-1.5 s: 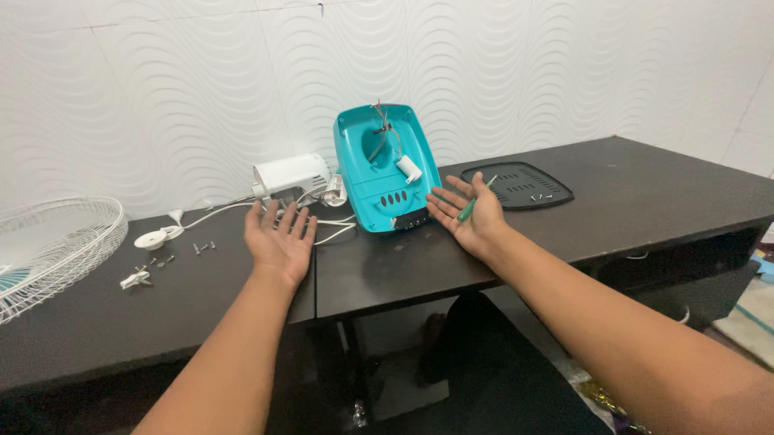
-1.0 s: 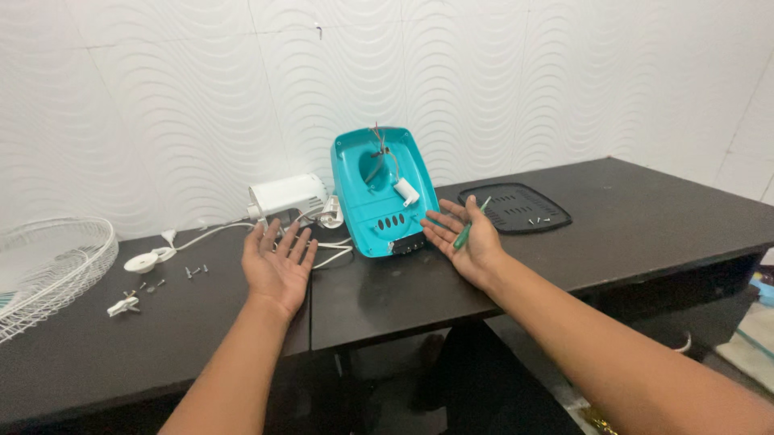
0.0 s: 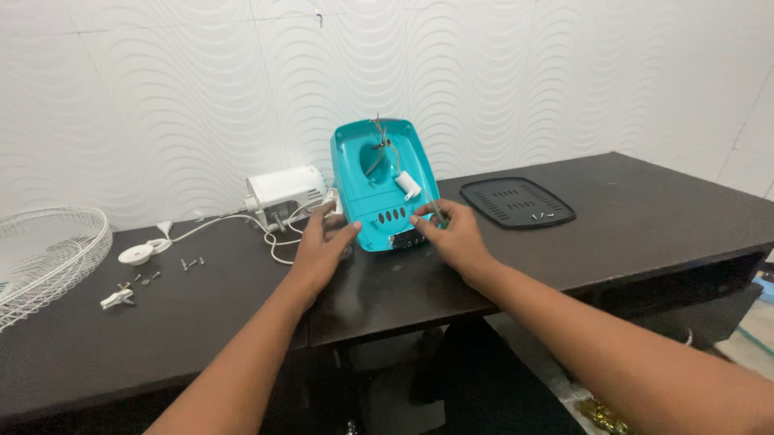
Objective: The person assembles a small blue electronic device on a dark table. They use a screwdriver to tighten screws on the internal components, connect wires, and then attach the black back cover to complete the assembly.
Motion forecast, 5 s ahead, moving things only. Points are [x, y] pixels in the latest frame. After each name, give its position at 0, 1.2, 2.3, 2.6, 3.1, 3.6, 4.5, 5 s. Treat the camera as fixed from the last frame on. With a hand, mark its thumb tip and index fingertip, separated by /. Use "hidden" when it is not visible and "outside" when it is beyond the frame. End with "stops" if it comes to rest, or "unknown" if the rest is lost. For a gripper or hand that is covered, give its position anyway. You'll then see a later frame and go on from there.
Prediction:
green screwdriver: [439, 216] [420, 198] [412, 207] [414, 204] [422, 201] [432, 188] stops
black switch block: [406, 239] [395, 209] [386, 215] [388, 213] [390, 212] [395, 210] stops
left hand: [356, 226]/[336, 205] [350, 197]/[361, 190] [348, 202]/[356, 193] [365, 215]/[360, 188] [371, 223]/[358, 188] stops
right hand: [415, 221]/[418, 219] [406, 209]/[402, 201] [397, 216]/[392, 208] [397, 216]/[393, 206] [403, 213]/[393, 206] [411, 215]/[407, 194] [412, 216]/[409, 196] [412, 216]/[413, 199]

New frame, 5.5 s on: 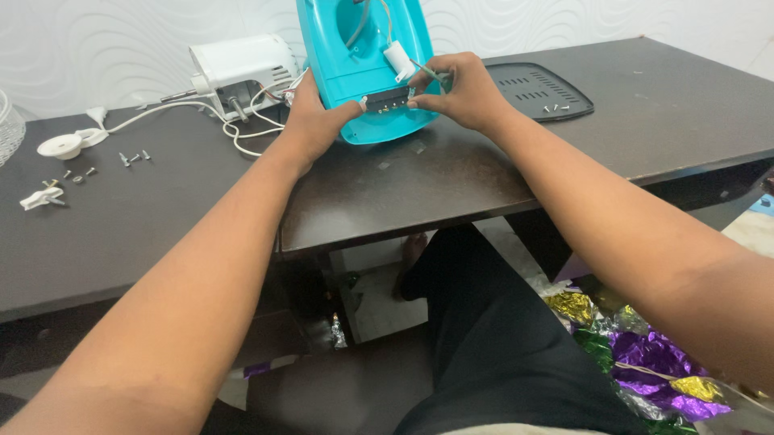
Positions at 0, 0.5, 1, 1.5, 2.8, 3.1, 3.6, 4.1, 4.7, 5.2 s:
green screwdriver: [437, 76] [436, 80] [435, 82] [434, 81] [433, 82] [462, 59] [592, 80] [583, 79] [437, 54] [415, 72]
small silver screw: [565, 106] [565, 106] [565, 106] [565, 106] [565, 106] [565, 106] [565, 106] [569, 101] [405, 73] [371, 86]
left hand: [360, 108]/[342, 69] [369, 110]/[342, 58] [376, 108]/[336, 69] [376, 107]/[334, 65] [374, 113]/[365, 93] [378, 112]/[368, 92] [374, 112]/[365, 90] stops
right hand: [412, 105]/[413, 88] [411, 104]/[414, 89] [411, 100]/[412, 87] [411, 100]/[410, 84] [410, 98]/[411, 82] [438, 79]/[436, 56] [571, 103]/[574, 96] [569, 105]/[578, 91] [410, 81]/[410, 75] [380, 90]/[380, 84]

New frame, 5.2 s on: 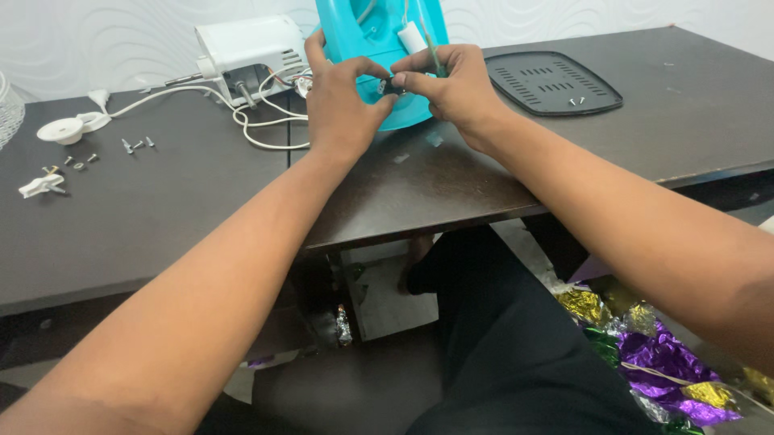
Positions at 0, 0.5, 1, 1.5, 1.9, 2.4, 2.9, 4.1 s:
green screwdriver: [437, 63] [434, 62] [432, 63] [424, 66] [422, 71] [420, 71] stops
right hand: [399, 81]/[399, 76] [396, 83]/[398, 76] [394, 88]/[394, 79] [389, 88]/[393, 80] stops

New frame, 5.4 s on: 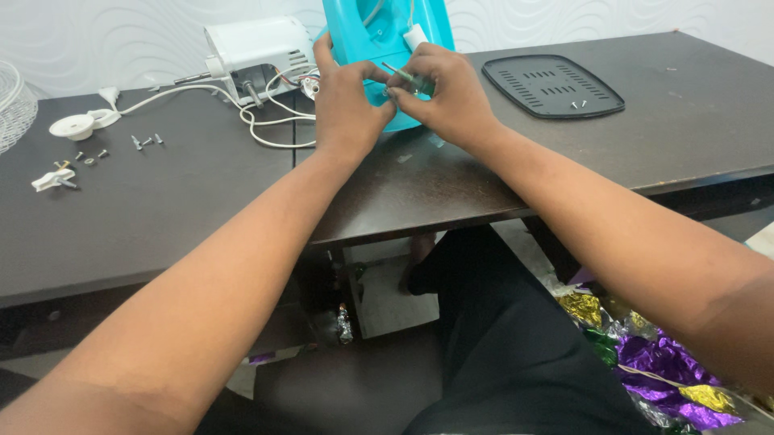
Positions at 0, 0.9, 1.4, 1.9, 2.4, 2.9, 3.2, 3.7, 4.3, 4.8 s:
green screwdriver: [414, 81] [416, 75] [419, 76] [421, 73] [416, 90] [428, 106] [425, 107] [419, 103] [415, 88] [409, 89]
right hand: [394, 93]/[394, 85] [392, 95]/[396, 94] [391, 96]/[396, 93] [391, 97]/[399, 89] [422, 96]/[419, 94] [415, 109]/[413, 97] [413, 109]/[411, 98] [409, 105]/[406, 97] [411, 96]/[410, 86] [400, 99]/[421, 97]

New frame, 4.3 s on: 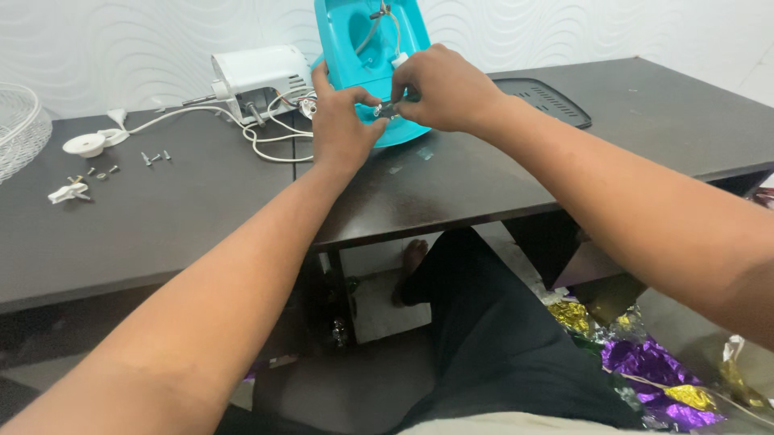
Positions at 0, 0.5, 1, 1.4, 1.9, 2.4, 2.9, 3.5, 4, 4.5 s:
right hand: [402, 109]/[400, 100] [392, 112]/[411, 110] [406, 109]/[398, 106] [392, 117]/[401, 97] [395, 111]/[405, 105] [407, 110]/[402, 104] [397, 110]/[405, 117] [408, 118]/[408, 109] stops

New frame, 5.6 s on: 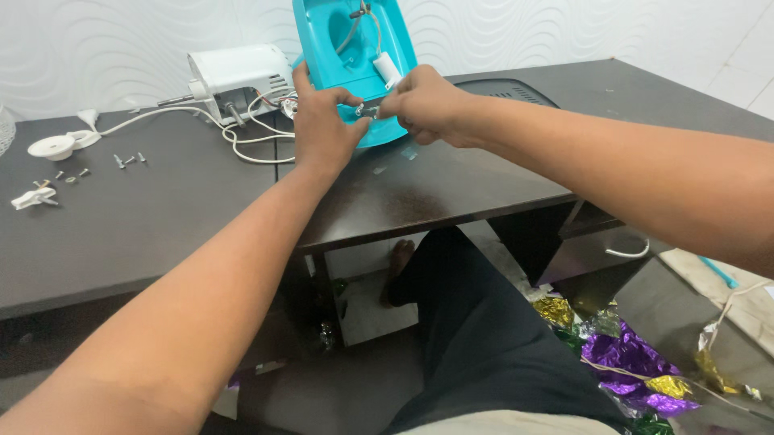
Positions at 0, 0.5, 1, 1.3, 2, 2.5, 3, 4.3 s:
green screwdriver: [376, 109] [380, 109] [377, 110] [378, 111] [385, 108] [387, 107] [384, 108] [425, 82]
right hand: [385, 112]/[393, 116] [383, 114]/[378, 110] [387, 118]/[393, 109] [380, 109]/[387, 124] [379, 113]/[383, 111] [384, 119]/[388, 106] [383, 117]/[386, 113] [426, 99]/[430, 68]

